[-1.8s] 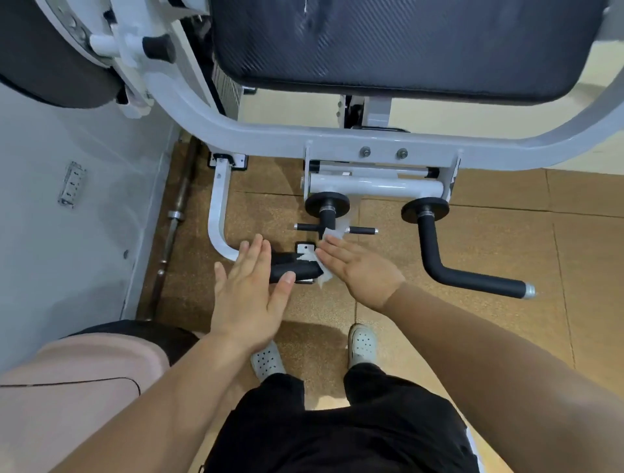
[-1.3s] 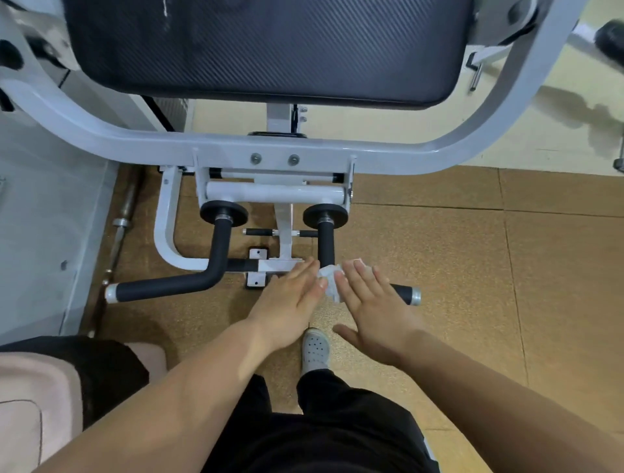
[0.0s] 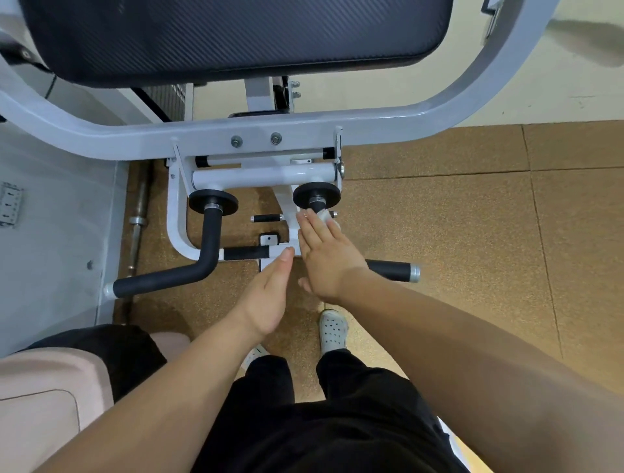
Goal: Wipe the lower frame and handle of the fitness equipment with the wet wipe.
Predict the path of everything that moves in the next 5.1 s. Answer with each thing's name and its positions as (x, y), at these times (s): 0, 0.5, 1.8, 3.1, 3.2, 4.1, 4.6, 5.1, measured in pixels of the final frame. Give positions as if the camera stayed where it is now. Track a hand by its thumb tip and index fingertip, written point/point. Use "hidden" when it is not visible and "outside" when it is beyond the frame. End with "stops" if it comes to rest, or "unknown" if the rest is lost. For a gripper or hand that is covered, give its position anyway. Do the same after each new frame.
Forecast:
white wet wipe: (323, 216) (388, 257) (343, 230) (302, 255) hidden hidden hidden hidden
left hand: (288, 248)/(295, 246) (334, 281)/(331, 256) (259, 274)/(248, 238) (246, 303)/(247, 267) (258, 287)/(256, 254) (271, 214)/(262, 192) (281, 210)/(273, 186) (278, 213)/(275, 191)
right hand: (299, 271)/(299, 221) (360, 305)/(383, 248) (292, 260)/(300, 210) (285, 279)/(274, 250) (281, 268)/(277, 239) (263, 184)/(251, 157) (268, 181)/(257, 154) (270, 183)/(260, 156)

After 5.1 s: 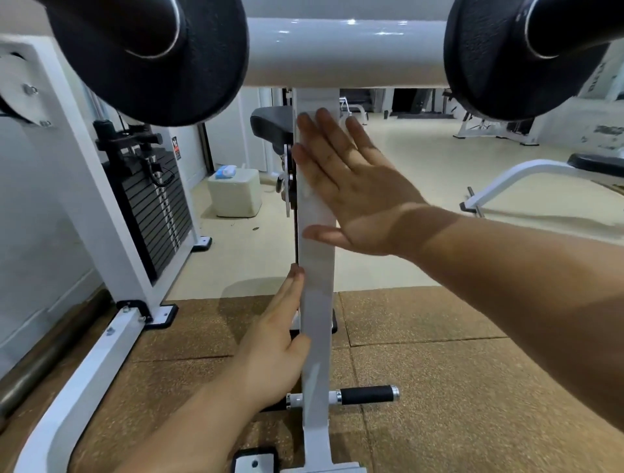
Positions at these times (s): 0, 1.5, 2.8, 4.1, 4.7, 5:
white wet wipe: hidden (336, 390) (345, 387) (367, 382) (342, 384) (347, 384)
left hand: (303, 330)/(304, 266) outside/(282, 445) outside/(331, 455) stops
right hand: (303, 226)/(298, 135) (323, 434)/(292, 411) (343, 408)/(349, 368) (344, 421)/(366, 382) (335, 423)/(353, 382) (334, 423)/(357, 383)

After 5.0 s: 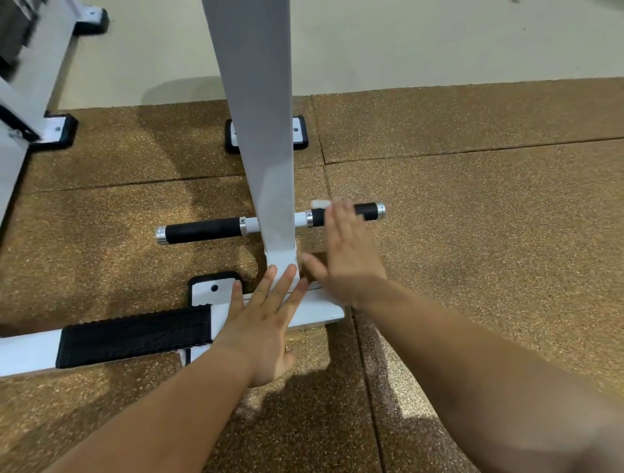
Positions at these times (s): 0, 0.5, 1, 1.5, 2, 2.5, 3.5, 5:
white wet wipe: (322, 204) (327, 204) (301, 238) (229, 289) (183, 252) (176, 237) (194, 220) (231, 316)
left hand: (295, 350)/(302, 278) (295, 351)/(301, 278) (305, 321)/(301, 268) (214, 287)/(218, 279) (167, 228)/(168, 252) (181, 253)/(171, 234) (166, 233)/(151, 229) (213, 379)/(189, 308)
right hand: (304, 247)/(335, 202) (313, 252)/(335, 203) (325, 258)/(309, 235) (234, 286)/(239, 278) (207, 232)/(209, 237) (207, 226)/(206, 242) (209, 271)/(190, 215) (225, 383)/(235, 318)

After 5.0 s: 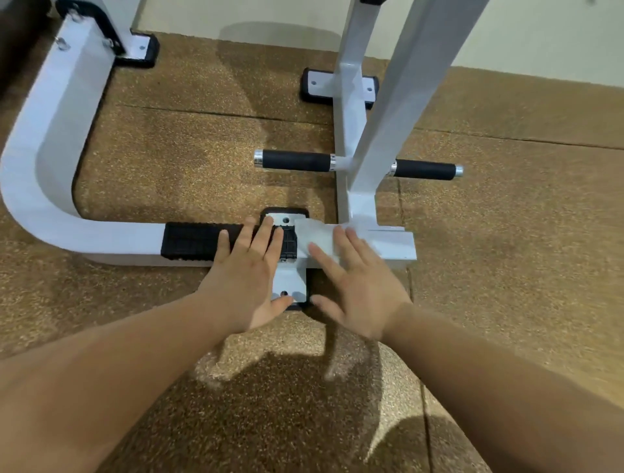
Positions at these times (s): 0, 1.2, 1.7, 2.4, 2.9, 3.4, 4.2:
white wet wipe: (320, 237) (353, 213) (339, 243) (212, 224) (120, 239) (114, 193) (149, 174)
left hand: (295, 291)/(278, 226) (281, 308)/(279, 228) (282, 302)/(278, 226) (178, 290)/(176, 229) (88, 279)/(76, 226) (131, 220)/(118, 191) (161, 199)/(163, 183)
right hand: (313, 291)/(318, 242) (307, 281)/(338, 216) (286, 317)/(317, 246) (177, 272)/(204, 212) (143, 250)/(132, 197) (160, 218)/(182, 190) (170, 205)/(205, 205)

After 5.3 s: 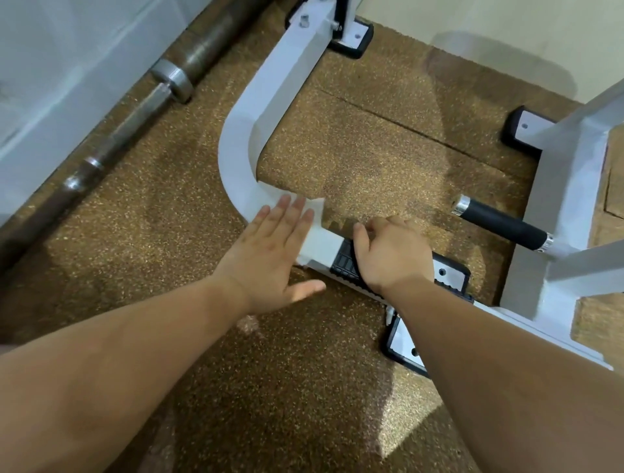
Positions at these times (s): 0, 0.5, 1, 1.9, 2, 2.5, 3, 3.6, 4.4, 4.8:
white wet wipe: (293, 210) (293, 212) (301, 227) (239, 147) (241, 135) (284, 96) (271, 84) (308, 40) (300, 32) (323, 4)
left hand: (324, 281)/(308, 207) (329, 281)/(305, 203) (332, 289)/(305, 211) (295, 178)/(257, 138) (296, 170)/(259, 126) (313, 108)/(281, 62) (305, 120)/(280, 77) (326, 84)/(309, 33) (291, 44)/(294, 31) (340, 49)/(328, 2)
right hand: (361, 222)/(370, 234) (366, 223)/(372, 237) (365, 222)/(370, 236) (304, 222)/(346, 153) (304, 223)/(346, 155) (304, 221)/(346, 156) (302, 219)/(345, 154) (304, 218)/(345, 154) (306, 216)/(348, 157) (306, 214)/(349, 156)

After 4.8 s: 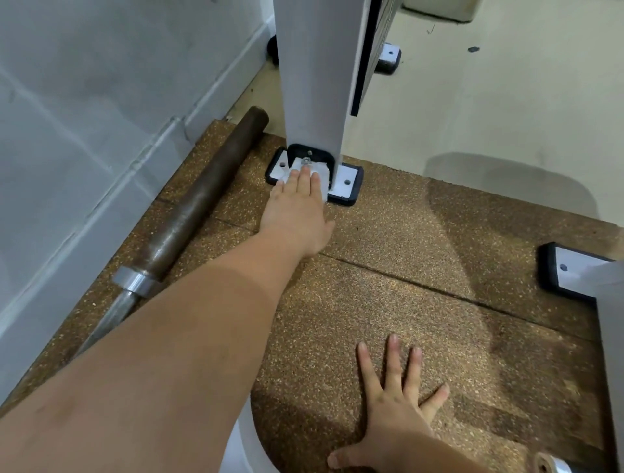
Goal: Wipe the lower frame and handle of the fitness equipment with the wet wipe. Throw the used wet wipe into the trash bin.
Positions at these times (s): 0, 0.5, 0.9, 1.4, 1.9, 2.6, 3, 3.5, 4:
white wet wipe: (306, 175) (309, 186) (264, 246) (209, 400) outside hidden hidden hidden hidden
left hand: (333, 217)/(311, 169) (311, 259)/(313, 213) (307, 316)/(293, 259) (290, 450)/(241, 367) outside unknown
right hand: (326, 470)/(365, 344) (328, 471)/(365, 345) (325, 468)/(364, 342) outside/(361, 344) outside/(313, 454) unknown

